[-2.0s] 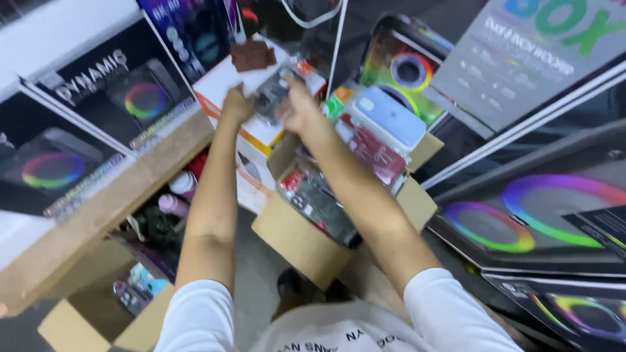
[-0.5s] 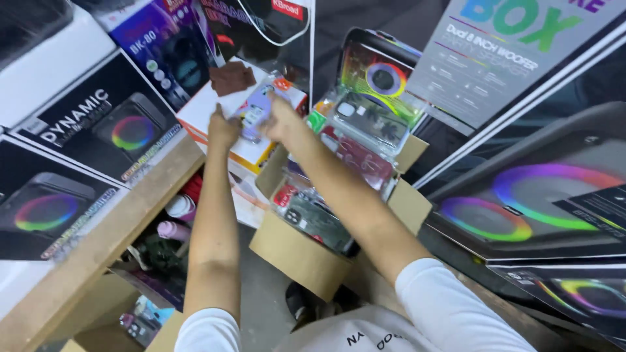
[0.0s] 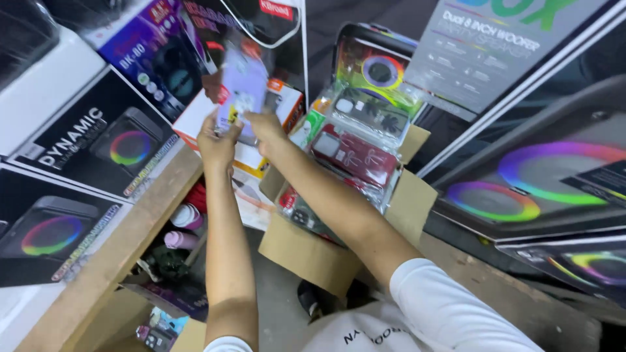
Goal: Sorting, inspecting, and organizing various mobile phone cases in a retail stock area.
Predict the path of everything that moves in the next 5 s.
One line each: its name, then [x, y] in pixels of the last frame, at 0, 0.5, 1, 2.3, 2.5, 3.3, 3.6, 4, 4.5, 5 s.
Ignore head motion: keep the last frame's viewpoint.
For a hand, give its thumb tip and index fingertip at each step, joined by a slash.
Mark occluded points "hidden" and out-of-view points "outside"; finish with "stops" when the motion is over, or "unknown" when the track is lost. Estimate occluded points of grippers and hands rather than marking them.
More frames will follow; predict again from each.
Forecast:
packaged lavender phone case with stickers: [243, 88] [343, 175] [357, 173] [357, 173] [357, 173] hidden hidden hidden hidden hidden
grey phone case in Fashion Case packet: hidden [252, 144] [264, 125] [368, 163] stops
stack of packaged phone cases: [158, 332] [158, 332] [158, 332] [158, 332] [158, 332] [158, 332] [158, 332] [158, 332] outside outside
packaged light blue phone case: [168, 324] [168, 324] [168, 324] [168, 324] [168, 324] [168, 324] [168, 324] [168, 324] [168, 324] outside
left hand: [240, 120]/[222, 108] [356, 222]/[335, 190] [243, 130]/[231, 121] [317, 245]/[289, 216] [249, 327]/[224, 310] outside outside outside outside outside
right hand: [245, 108]/[255, 111] [373, 171]/[360, 154] [268, 112]/[260, 120] [417, 131]/[431, 116] [443, 201]/[447, 191] outside [290, 312]/[286, 303] [202, 345]/[201, 329] [197, 348]/[214, 333] [203, 331]/[227, 313]

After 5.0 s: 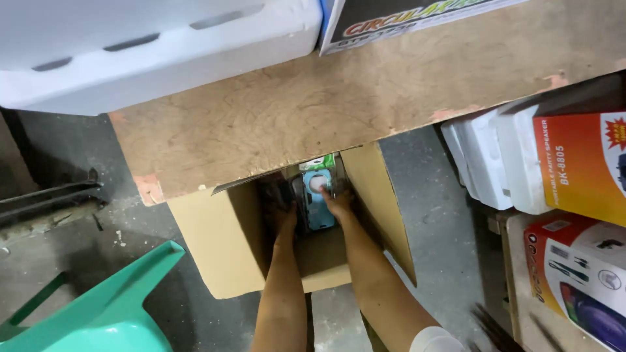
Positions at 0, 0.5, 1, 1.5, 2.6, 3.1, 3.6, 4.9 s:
stack of packaged phone cases: [305, 198] [305, 191] [306, 198] [299, 196] outside outside outside outside
packaged light blue phone case: [318, 198] [314, 191] [316, 203] [311, 220] outside outside outside outside
left hand: [294, 197]/[278, 206] [296, 184]/[275, 192] [298, 198]/[295, 202] [288, 180]/[287, 185] outside outside outside outside
right hand: [321, 189]/[340, 190] [311, 179]/[341, 173] [301, 194]/[330, 180] [310, 217]/[324, 179] outside outside outside outside

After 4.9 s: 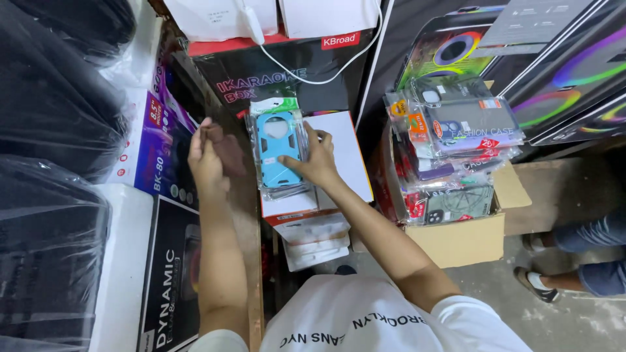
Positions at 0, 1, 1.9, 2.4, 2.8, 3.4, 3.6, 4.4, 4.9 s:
brown cleaning cloth: [229, 154] hidden [239, 155] hidden hidden hidden [242, 140] [243, 171] [243, 189]
stack of packaged phone cases: [280, 156] [304, 156] stops
packaged light blue phone case: [279, 149] [283, 163] [255, 138] [282, 152] [284, 153] [265, 128] [268, 130] [278, 143] [355, 140]
left hand: [214, 135]/[208, 118] [289, 132]/[291, 117] [272, 161]/[227, 132] [290, 115]/[287, 106] [291, 127]/[289, 112] [285, 126]/[260, 106] [268, 140]/[239, 117] [285, 166]/[283, 144] [239, 169]/[232, 153]
right hand: [280, 159]/[306, 124] [278, 183]/[296, 145] [286, 158]/[274, 133] [293, 165]/[298, 144] [296, 163]/[301, 144] [293, 142]/[284, 131] [288, 149]/[295, 119] [295, 164]/[300, 144] [367, 161]/[374, 142]

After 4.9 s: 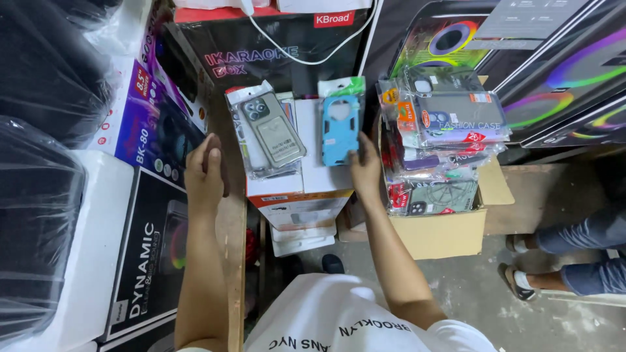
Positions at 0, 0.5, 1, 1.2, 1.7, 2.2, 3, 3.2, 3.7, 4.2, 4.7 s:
brown cleaning cloth: [221, 171] hidden hidden hidden [204, 124] hidden hidden hidden hidden [256, 121] [255, 134]
packaged olive-grey phone case: [273, 129] [273, 136] [266, 130] [249, 128] [254, 134] [259, 131] [265, 139] [266, 140] [242, 122] [276, 127] [272, 127]
left hand: [218, 151]/[213, 135] [280, 104]/[282, 94] [276, 148]/[275, 130] [246, 128]/[234, 110] [230, 120]/[205, 106] [218, 114]/[213, 108] [282, 117]/[282, 108] [269, 117]/[262, 101] [269, 128]/[240, 107] [278, 122]/[253, 96] [293, 147]/[294, 130]
right hand: [352, 153]/[360, 134] [283, 166]/[294, 144] [283, 163]/[295, 141] [263, 167]/[259, 142] [275, 153]/[279, 136] [279, 152]/[281, 136] [280, 153]/[288, 134] [280, 151]/[316, 130] [251, 158]/[283, 117] [285, 152]/[291, 129] [285, 147]/[289, 127]

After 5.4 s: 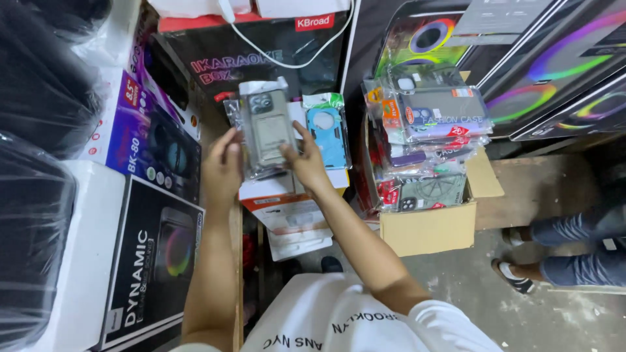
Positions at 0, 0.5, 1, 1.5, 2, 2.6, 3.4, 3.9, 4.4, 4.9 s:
brown cleaning cloth: [238, 154] [221, 140] [228, 146] [233, 151] [220, 135] hidden hidden hidden hidden hidden
packaged olive-grey phone case: [270, 127] [317, 127] [319, 134] [319, 134] [319, 134] [319, 134] [319, 134] hidden hidden hidden
clear phone case with red labels: [258, 127] [258, 127] [258, 127] [254, 135] [257, 121] [266, 132] [251, 135] [322, 126] [321, 136] [321, 136]
left hand: [236, 148]/[236, 130] [220, 135]/[216, 118] [266, 109]/[269, 96] [231, 141]/[230, 126] [210, 119]/[204, 105] [275, 149]/[276, 127] [215, 137]/[210, 132] [201, 144]/[197, 138] [271, 142]/[275, 131] [253, 166]/[251, 148]
right hand: [282, 146]/[295, 122] [323, 147]/[333, 126] [273, 170]/[271, 146] [267, 170]/[271, 156] [281, 148]/[300, 137] [282, 158]/[294, 146] [267, 148]/[276, 141] [317, 153]/[341, 133] [258, 184]/[259, 159] [258, 185]/[255, 158]

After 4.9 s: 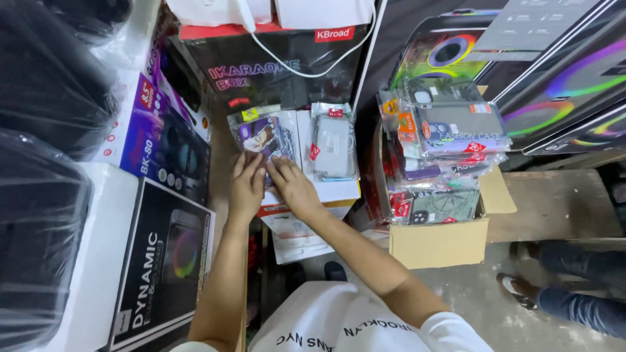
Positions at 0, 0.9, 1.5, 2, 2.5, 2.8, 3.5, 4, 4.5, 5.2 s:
brown cleaning cloth: hidden hidden hidden [223, 139] [222, 155] [222, 165] [221, 191] hidden hidden hidden
packaged purple anime phone case: [266, 144] [274, 149] [256, 137] [263, 148] [266, 137] [273, 151] [340, 143] stops
left hand: [263, 170]/[262, 152] [283, 132]/[286, 121] [248, 135]/[243, 124] [248, 140]/[217, 128] [281, 145]/[281, 130] [272, 113]/[268, 101] [214, 176]/[210, 161] [293, 135]/[295, 123] [268, 174]/[268, 157] [248, 151]/[238, 136]
right hand: [268, 189]/[266, 163] [287, 158]/[298, 149] [274, 166]/[273, 152] [278, 169]/[286, 152] [280, 168]/[285, 151] [284, 164]/[289, 150] [351, 167]/[361, 148] [289, 183]/[282, 159] [283, 185]/[279, 160] [291, 170]/[299, 166]

